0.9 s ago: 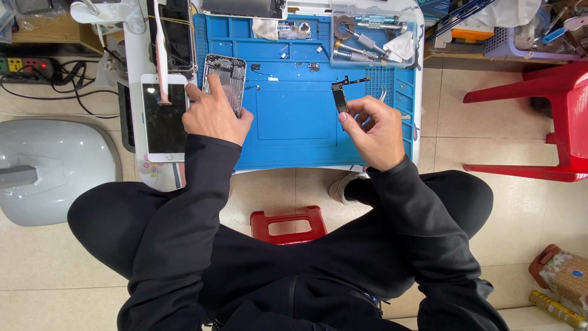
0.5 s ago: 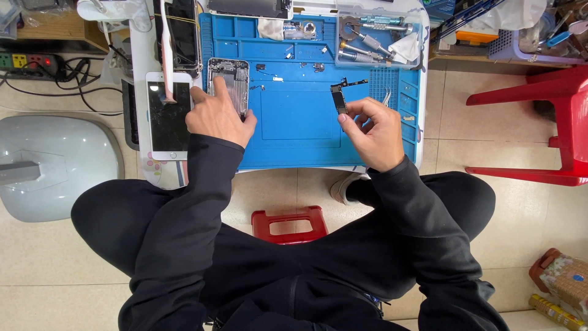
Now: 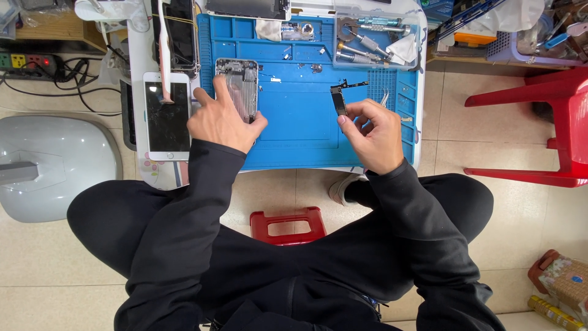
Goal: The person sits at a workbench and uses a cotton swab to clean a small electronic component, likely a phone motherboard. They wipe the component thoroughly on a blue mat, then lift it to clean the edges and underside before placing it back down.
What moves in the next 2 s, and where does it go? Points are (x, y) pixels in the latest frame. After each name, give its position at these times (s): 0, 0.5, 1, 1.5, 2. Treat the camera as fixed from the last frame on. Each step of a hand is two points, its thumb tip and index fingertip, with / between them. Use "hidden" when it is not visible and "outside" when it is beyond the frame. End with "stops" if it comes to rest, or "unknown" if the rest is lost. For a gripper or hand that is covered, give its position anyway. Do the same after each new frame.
silver phone back housing: (238, 91) (297, 136) (288, 130) stops
black phone motherboard: (338, 98) (346, 95) (315, 112) (275, 104) (219, 73)
metal tweezers: (385, 98) (385, 98) (385, 98) (371, 125) (363, 89)
left hand: (254, 120)/(218, 84) (289, 157)/(291, 116) (314, 133)/(309, 107) (277, 106)/(282, 101) (224, 73)/(229, 73)
right hand: (342, 115)/(340, 112) (349, 110)/(347, 107) (315, 128)/(315, 124) (367, 101)/(371, 109) (364, 100)/(372, 101)

